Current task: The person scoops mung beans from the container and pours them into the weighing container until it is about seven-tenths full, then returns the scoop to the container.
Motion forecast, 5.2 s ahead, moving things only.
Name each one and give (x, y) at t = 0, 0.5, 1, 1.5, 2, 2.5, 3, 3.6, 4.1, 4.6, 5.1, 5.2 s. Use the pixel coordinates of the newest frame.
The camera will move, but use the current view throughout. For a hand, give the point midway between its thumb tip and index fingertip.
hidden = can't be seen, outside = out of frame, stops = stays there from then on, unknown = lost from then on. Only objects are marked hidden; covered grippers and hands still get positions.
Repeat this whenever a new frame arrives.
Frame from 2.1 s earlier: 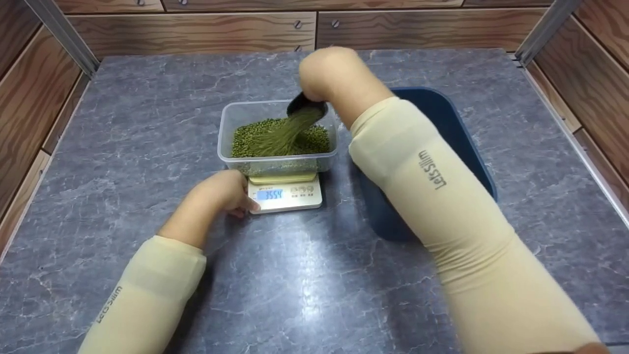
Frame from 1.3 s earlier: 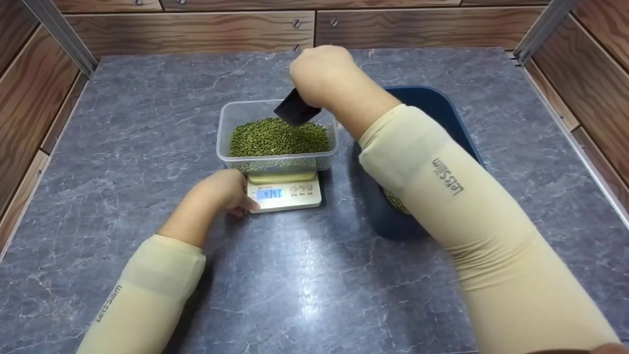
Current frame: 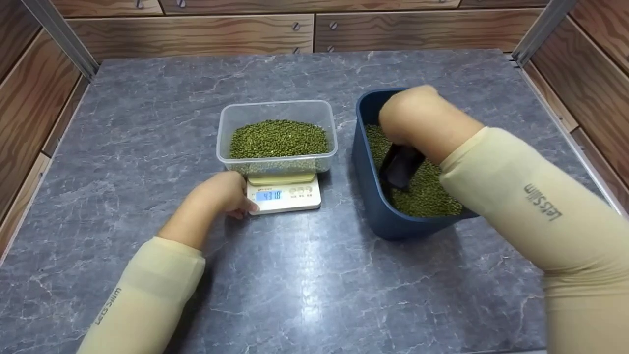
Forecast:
black plastic scoop: (401, 167) (400, 180) (403, 188) (401, 188) (401, 188) (403, 183) (410, 160) (418, 138) (422, 123) (424, 114) (420, 112) (418, 110)
right hand: (408, 144) (401, 161) (408, 188) (409, 188) (411, 180) (420, 166) (436, 141) (446, 126) (452, 118) (453, 112) (453, 105) (450, 105)

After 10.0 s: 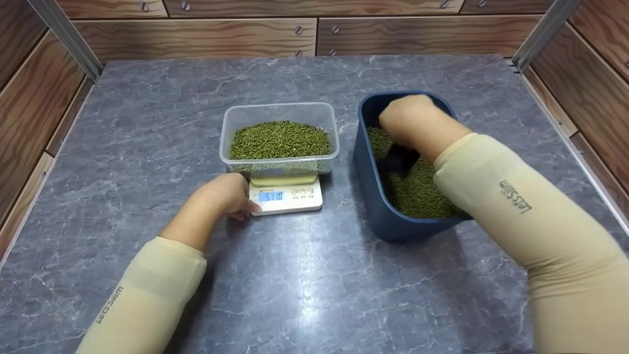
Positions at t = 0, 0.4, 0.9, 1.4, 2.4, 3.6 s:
black plastic scoop: (399, 160) (397, 168) (397, 175) (396, 177) (403, 177) hidden
right hand: (414, 143) (408, 158) (404, 167) (409, 180) (422, 159) unknown

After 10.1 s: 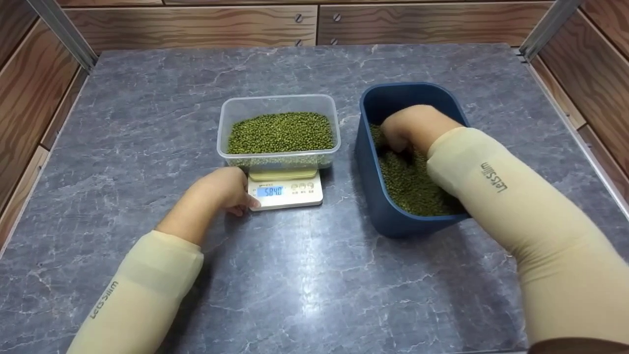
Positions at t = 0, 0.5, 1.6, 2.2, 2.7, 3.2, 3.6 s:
black plastic scoop: (403, 154) (399, 168) (404, 153) (412, 130) (426, 111) (426, 104) (425, 102)
right hand: (412, 157) (411, 163) (430, 143) (438, 126) (455, 114) (453, 103) (453, 102)

